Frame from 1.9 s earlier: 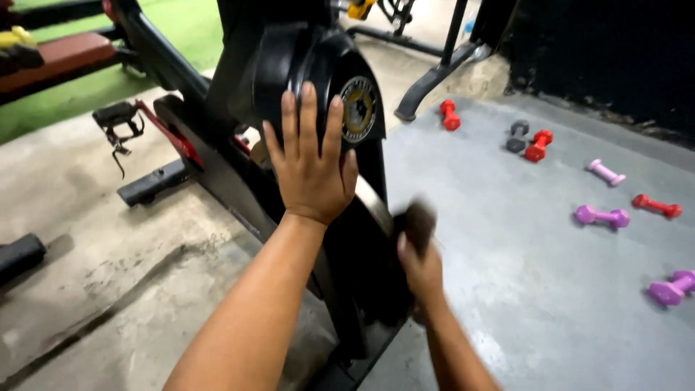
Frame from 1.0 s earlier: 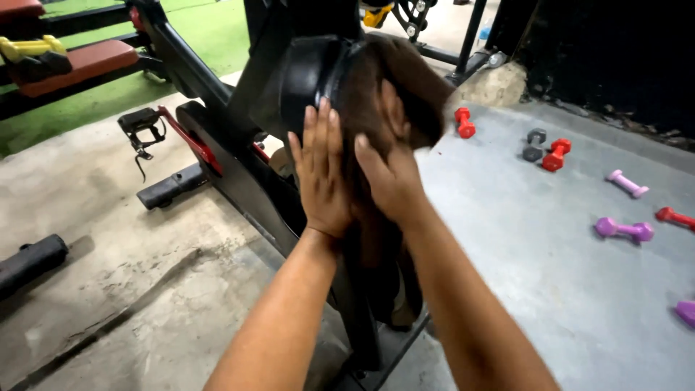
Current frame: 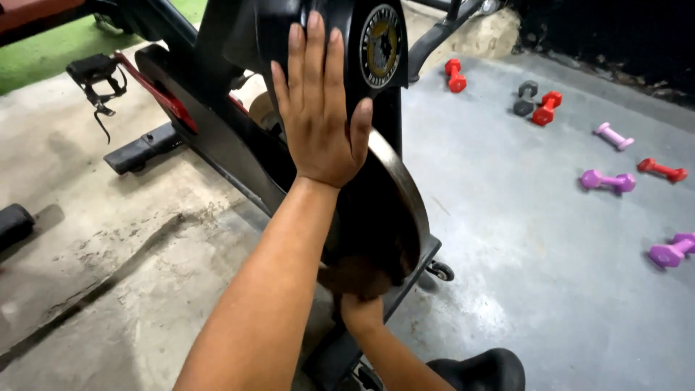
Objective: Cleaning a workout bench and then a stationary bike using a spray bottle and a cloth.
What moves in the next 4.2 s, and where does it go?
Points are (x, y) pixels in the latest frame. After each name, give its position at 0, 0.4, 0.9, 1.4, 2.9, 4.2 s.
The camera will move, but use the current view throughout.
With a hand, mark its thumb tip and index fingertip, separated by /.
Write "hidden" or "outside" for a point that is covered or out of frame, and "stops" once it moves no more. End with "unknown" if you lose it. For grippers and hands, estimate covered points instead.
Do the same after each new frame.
brown cloth: (358, 278) (419, 297) (425, 205) (423, 268) outside hidden
left hand: (367, 99)/(335, 35) (371, 97)/(340, 37) (370, 97)/(340, 41) (373, 97)/(337, 35) outside unknown
right hand: (349, 281)/(350, 273) (438, 296)/(439, 291) (407, 233)/(437, 204) (408, 269)/(424, 260) outside unknown

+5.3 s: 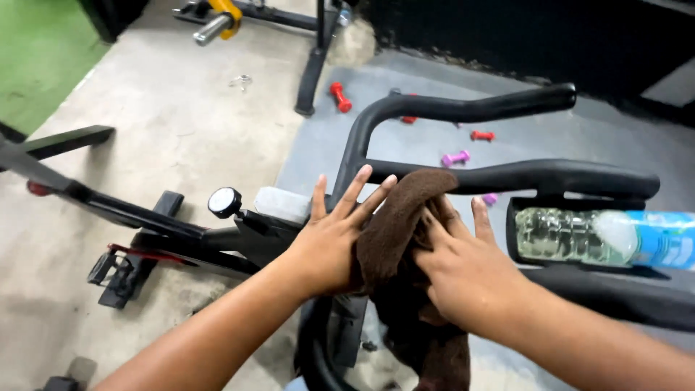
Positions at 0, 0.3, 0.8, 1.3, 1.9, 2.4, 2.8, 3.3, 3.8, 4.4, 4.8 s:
brown cloth: (402, 250) (389, 248) (358, 216) (376, 203) (326, 201) (283, 195) (267, 211) (328, 191) (241, 192) (240, 222) (247, 229)
left hand: (378, 262)/(400, 208) (378, 259)/(392, 206) (340, 230)/(365, 181) (299, 197)/(307, 187) (272, 203)/(290, 187) (262, 187)/(287, 181) (260, 206)/(285, 178) (259, 198)/(277, 166) (250, 164)/(275, 159) (257, 187)/(276, 182) (259, 199)/(265, 193)
right hand: (438, 282)/(417, 244) (403, 269)/(390, 229) (371, 235)/(365, 189) (321, 209)/(325, 202) (273, 207)/(291, 183) (260, 192)/(298, 176) (249, 222)/(271, 205) (295, 205)/(310, 193) (214, 201)/(242, 184) (252, 214)/(274, 214) (241, 222)/(262, 205)

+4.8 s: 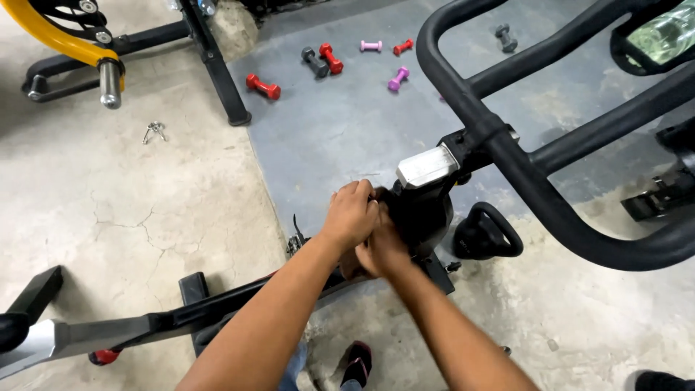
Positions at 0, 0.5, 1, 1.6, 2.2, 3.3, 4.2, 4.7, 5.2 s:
brown cloth: (369, 237) (378, 250) (411, 229) (438, 245) (406, 224) (369, 208) (228, 300) (258, 284) (278, 270)
left hand: (373, 201)/(369, 194) (372, 203)/(369, 194) (377, 213)/(370, 192) (378, 209)/(373, 188) (377, 204)/(374, 182) (93, 318)/(66, 315) (112, 289)/(133, 241) (161, 279)/(176, 207) (204, 287)/(260, 232)
right hand: (359, 236)/(364, 208) (389, 250)/(392, 251) (384, 242)/(404, 219) (439, 197)/(442, 192) (413, 211)/(422, 199) (397, 172)/(410, 166) (209, 344)/(196, 296) (220, 296)/(234, 266) (236, 277)/(244, 248)

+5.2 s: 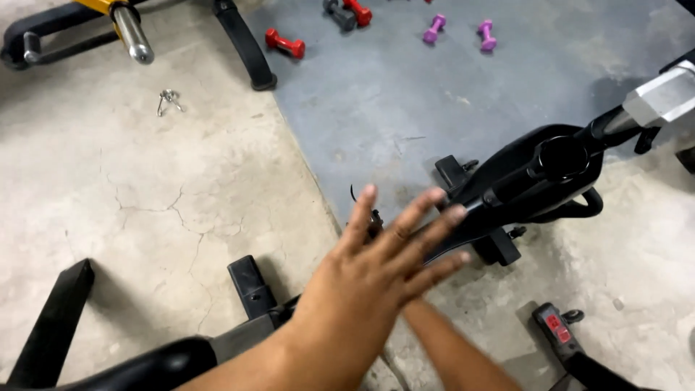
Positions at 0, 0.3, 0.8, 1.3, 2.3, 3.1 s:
brown cloth: (375, 268) (382, 258) (471, 176) (411, 220) (438, 200) (382, 237)
left hand: (391, 316)/(472, 249) (355, 253)/(417, 174) (367, 226)/(373, 154) (333, 215)/(334, 146) (383, 264)/(411, 196) (354, 281)/(388, 224)
right hand: (345, 280)/(348, 248) (360, 285)/(355, 270) (460, 206)/(464, 190) (424, 250)/(405, 224) (424, 233)/(422, 214) (385, 268)/(379, 241)

